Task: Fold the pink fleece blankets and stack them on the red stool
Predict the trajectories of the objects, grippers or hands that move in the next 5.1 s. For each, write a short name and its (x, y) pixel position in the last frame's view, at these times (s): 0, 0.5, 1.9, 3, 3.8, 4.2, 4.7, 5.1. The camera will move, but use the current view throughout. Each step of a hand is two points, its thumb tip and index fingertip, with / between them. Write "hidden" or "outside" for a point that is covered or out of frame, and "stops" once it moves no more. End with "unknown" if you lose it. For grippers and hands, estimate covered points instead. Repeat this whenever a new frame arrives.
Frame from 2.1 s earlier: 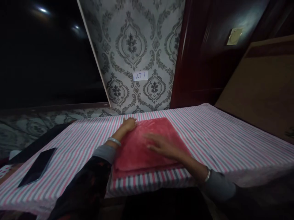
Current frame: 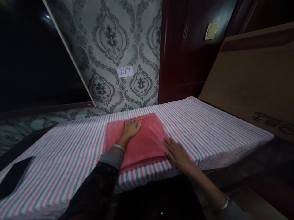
left hand: (140, 124)/(139, 119) (133, 127)/(134, 122) (118, 131)/(120, 126) (108, 130)/(114, 125) (121, 125)/(121, 120) (127, 130)/(125, 124) (127, 131)/(125, 124) (119, 143)/(119, 134)
right hand: (166, 152)/(162, 142) (133, 143)/(133, 133) (116, 154)/(117, 142) (104, 162)/(105, 148) (136, 122)/(135, 116) (140, 123)/(140, 119) (154, 122)/(153, 118) (161, 128)/(160, 121)

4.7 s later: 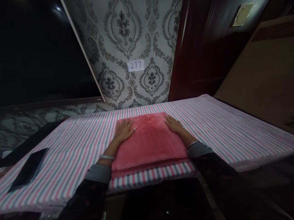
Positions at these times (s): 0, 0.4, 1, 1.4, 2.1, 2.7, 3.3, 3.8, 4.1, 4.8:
folded pink fleece blanket: (147, 141) (147, 141) (147, 141) (149, 141) (160, 126) (150, 141) stops
left hand: (136, 128)/(134, 121) (128, 140)/(128, 131) (128, 161)/(130, 147) (125, 174)/(125, 154) (96, 120)/(96, 109) (124, 115)/(122, 111) (139, 128)/(136, 121) (137, 132)/(133, 123) (131, 147)/(129, 136) (146, 153)/(142, 140)
right hand: (164, 120)/(163, 116) (173, 127)/(171, 120) (175, 149)/(170, 138) (183, 160)/(179, 144) (202, 105)/(198, 99) (164, 108)/(163, 105) (151, 125)/(151, 119) (158, 132)/(156, 124) (173, 148)/(168, 138) (150, 144)/(146, 136)

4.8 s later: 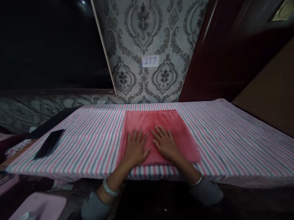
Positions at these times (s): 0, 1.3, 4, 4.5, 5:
left hand: (150, 148)/(147, 135) (134, 150)/(133, 140) (131, 119)/(127, 119) (131, 115)/(127, 115) (130, 108)/(126, 103)
right hand: (154, 140)/(151, 131) (137, 158)/(137, 143) unknown

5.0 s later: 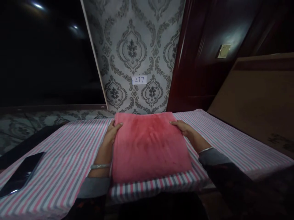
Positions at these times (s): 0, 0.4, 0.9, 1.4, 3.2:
folded pink fleece blanket: (149, 145) (157, 113) (162, 154) (163, 154) (170, 157)
left hand: (124, 123)/(120, 118) (125, 105)/(120, 96) (127, 179)/(129, 166) (156, 184)/(163, 165) unknown

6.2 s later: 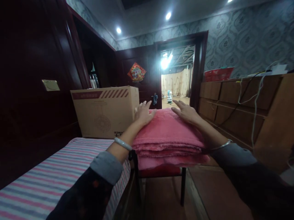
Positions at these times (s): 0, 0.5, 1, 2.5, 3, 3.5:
left hand: (156, 112)/(152, 104) (162, 121)/(158, 116) (157, 123)/(155, 117) (155, 115)/(151, 115) (158, 121)/(154, 115) (137, 132)/(136, 122)
right hand: (172, 109)/(172, 102) (167, 117)/(167, 113) (166, 116)/(166, 112) (164, 116)/(165, 113) (168, 114)/(168, 111) (185, 119)/(180, 115)

